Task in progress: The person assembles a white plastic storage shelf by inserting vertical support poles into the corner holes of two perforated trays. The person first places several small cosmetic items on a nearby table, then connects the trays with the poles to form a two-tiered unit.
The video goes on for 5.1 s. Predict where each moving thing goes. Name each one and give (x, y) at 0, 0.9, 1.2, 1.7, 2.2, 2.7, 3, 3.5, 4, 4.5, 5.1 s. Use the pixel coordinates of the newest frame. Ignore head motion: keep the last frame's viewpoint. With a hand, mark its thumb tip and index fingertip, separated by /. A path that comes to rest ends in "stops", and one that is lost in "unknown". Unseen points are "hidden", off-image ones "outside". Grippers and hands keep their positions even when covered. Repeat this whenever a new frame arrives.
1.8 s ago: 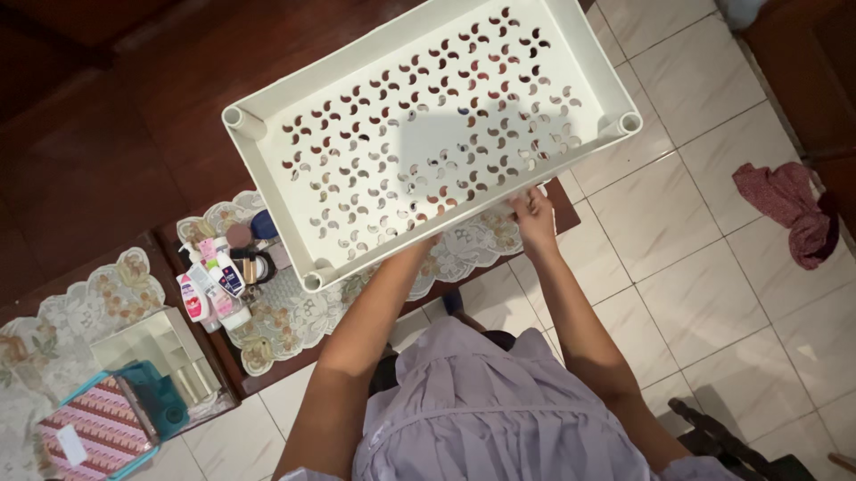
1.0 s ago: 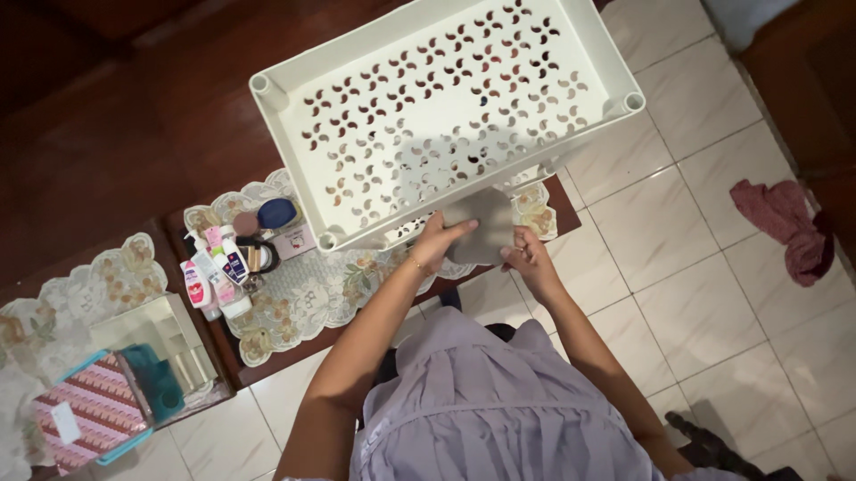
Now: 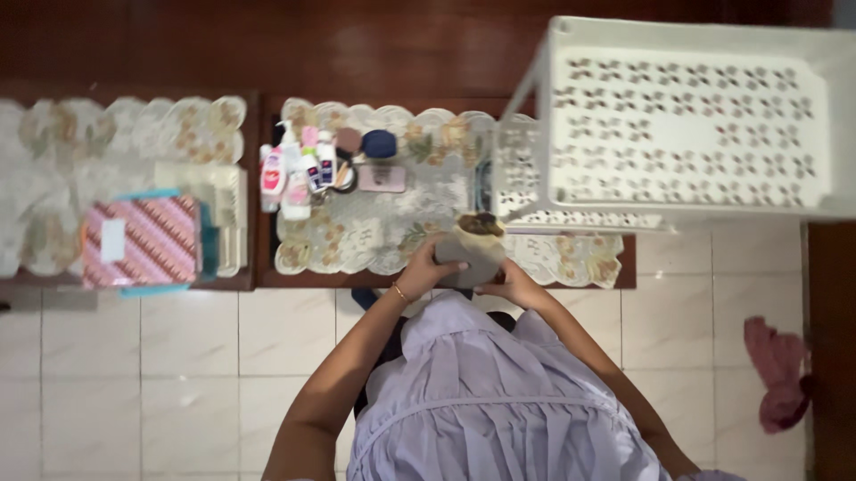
grey frosted perfume bottle: (471, 254) (326, 257) (335, 253) (345, 240) (352, 232) (360, 215) stops
left hand: (464, 267)/(462, 242) (336, 268)/(342, 261) (339, 271)/(349, 270) (334, 286)/(343, 286) (339, 292)/(341, 290) (358, 287)/(363, 284) (393, 282)/(393, 274) (478, 271)/(483, 265) (539, 230)/(545, 228) (542, 191)/(543, 185) (514, 204)/(512, 192)
right hand: (478, 291)/(477, 261) (370, 264)/(366, 261) (371, 262)/(371, 258) (379, 249)/(383, 246) (385, 243)/(391, 239) (399, 260)/(398, 254) (421, 273)/(415, 272) (510, 276)/(499, 267) (597, 234)/(588, 226) (616, 191)/(621, 184) (606, 180)/(614, 171)

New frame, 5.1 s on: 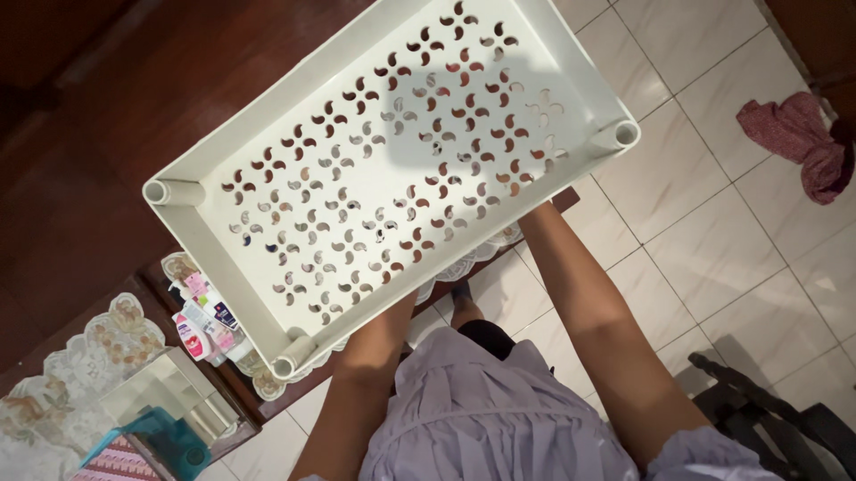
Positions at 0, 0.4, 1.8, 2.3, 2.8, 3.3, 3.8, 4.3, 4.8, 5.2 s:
pink Lavojoy tube: hidden hidden (330, 442) (196, 470) (174, 473) (224, 409) (215, 357) (206, 350) (199, 348) (212, 361)
left hand: (417, 230)/(408, 218) (418, 240)/(404, 223) (389, 367)/(376, 348) (286, 410)/(267, 400) (248, 423)/(240, 410) (306, 396)/(293, 383) (304, 373)/(291, 361) (303, 365)/(289, 356) (294, 371)/(277, 364) (299, 374)/(279, 367)
right hand: (489, 146)/(492, 131) (493, 154)/(498, 137) (408, 369)/(391, 351) (338, 404)/(314, 375) (302, 427)/(289, 404) (313, 388)/(316, 383) (292, 353)/(295, 350) (272, 351)/(281, 347) (264, 351)/(269, 342) (276, 352)/(278, 346)

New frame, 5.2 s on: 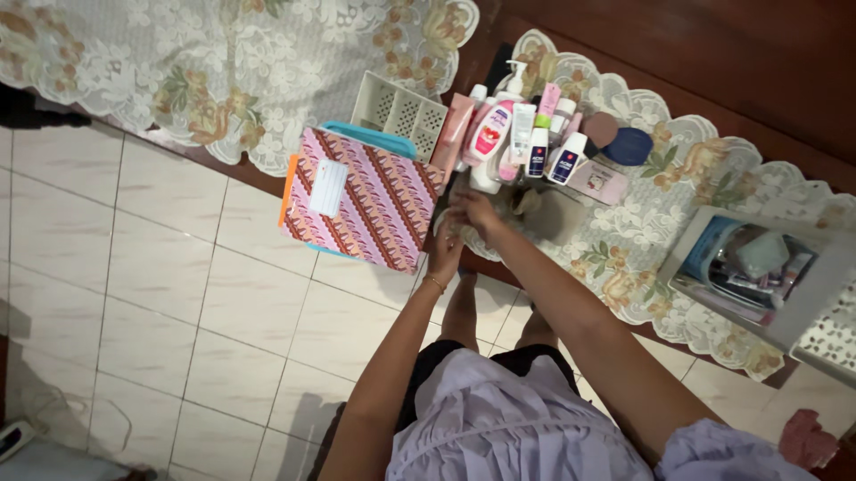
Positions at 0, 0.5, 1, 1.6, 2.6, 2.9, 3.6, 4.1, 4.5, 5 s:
left hand: (462, 236)/(450, 211) (491, 265)/(485, 238) (591, 312)/(601, 284) (735, 398)/(756, 380) (759, 272)/(755, 256) (726, 264)/(720, 248) (727, 274)/(724, 257) (770, 320)/(771, 303) outside (832, 452)/outside
right hand: (456, 196)/(452, 190) (515, 232)/(506, 220) (602, 296)/(595, 283) (742, 387)/(734, 372) (833, 335)/(848, 329) (786, 301)/(801, 294) (767, 303)/(781, 294) (833, 352)/(852, 341) (845, 421)/outside (825, 452)/outside

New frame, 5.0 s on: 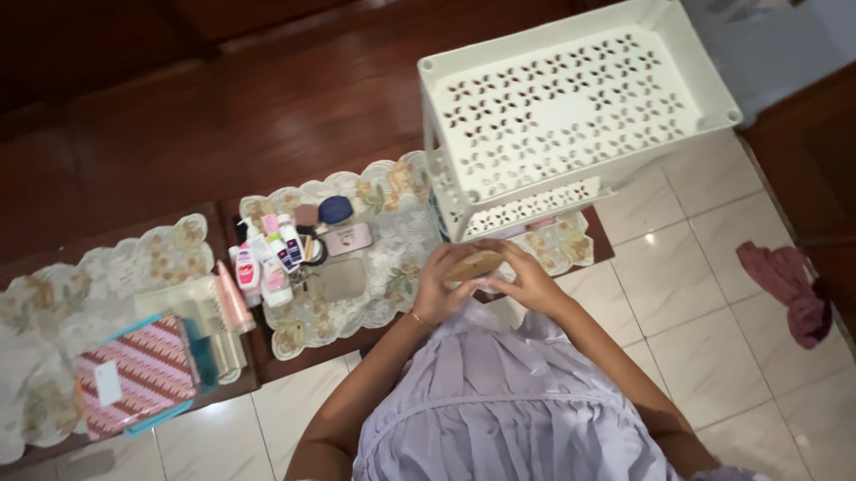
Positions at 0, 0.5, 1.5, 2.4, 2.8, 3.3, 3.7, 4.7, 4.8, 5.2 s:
gold Vaseline tube: (475, 267) (339, 285) (292, 313) (261, 286) (258, 282) (265, 304) stops
left hand: (481, 280)/(474, 252) (374, 293)/(362, 282) (324, 339)/(324, 327) (325, 333)/(307, 327) (324, 342)/(310, 337) (327, 348)/(314, 338) (328, 344)/(318, 329) (450, 310)/(447, 294) (471, 305)/(467, 291) (520, 298)/(515, 282)
right hand: (483, 283)/(481, 245) (404, 308)/(391, 267) (335, 338)/(343, 333) (292, 316)/(300, 307) (288, 318)/(294, 305) (300, 318)/(299, 305) (326, 324)/(323, 318) (496, 287)/(490, 281) (515, 286)/(510, 280) (560, 281)/(557, 274)

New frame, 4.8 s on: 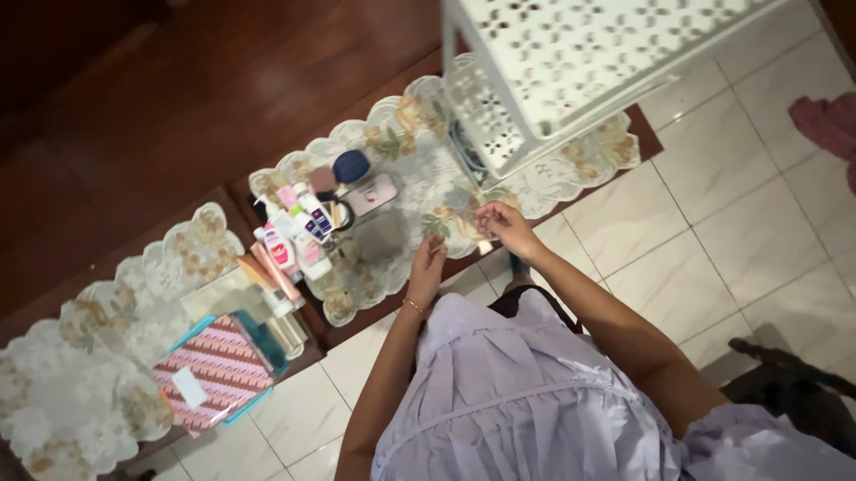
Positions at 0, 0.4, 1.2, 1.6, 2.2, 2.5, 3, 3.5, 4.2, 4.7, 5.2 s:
small white box: hidden hidden hidden hidden hidden hidden (524, 136) (485, 202) (363, 289) (300, 311) (270, 300)
left hand: (443, 251)/(438, 235) (493, 232)/(488, 215) (498, 215)/(495, 199) (489, 223)/(484, 208) (499, 211)/(495, 195) (503, 215)/(496, 197) (499, 214)/(491, 196) (493, 221)/(474, 196) (367, 302)/(357, 288) (286, 362)/(275, 355) (287, 346)/(251, 356)
right hand: (486, 221)/(479, 215) (535, 203)/(531, 197) (476, 132)/(472, 118) (469, 130)/(465, 118) (495, 126)/(497, 113) (493, 115)/(495, 97) (511, 141)/(514, 131) (496, 211)/(493, 187) (390, 283)/(383, 281) (317, 303)/(320, 305) (284, 293)/(287, 294)

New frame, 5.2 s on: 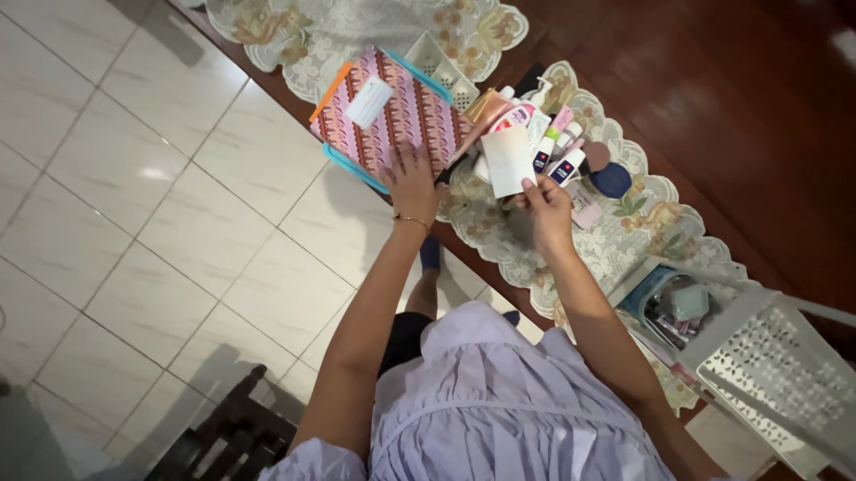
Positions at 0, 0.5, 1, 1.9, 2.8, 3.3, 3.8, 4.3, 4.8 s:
left hand: (438, 180)/(421, 144) (436, 168)/(421, 133) (441, 172)/(433, 132) (434, 164)/(432, 128) (488, 217)/(484, 182) (607, 330)/(612, 311) (605, 329)/(613, 315) (584, 298)/(596, 281) (559, 284)/(571, 266)
right hand: (527, 181)/(520, 180) (522, 179)/(516, 179) (522, 177)/(517, 177) (455, 163)/(458, 155) (567, 279)/(565, 271) (627, 347)/(627, 342) (664, 349)/(667, 341) (635, 328)/(644, 320) (621, 331)/(635, 323)

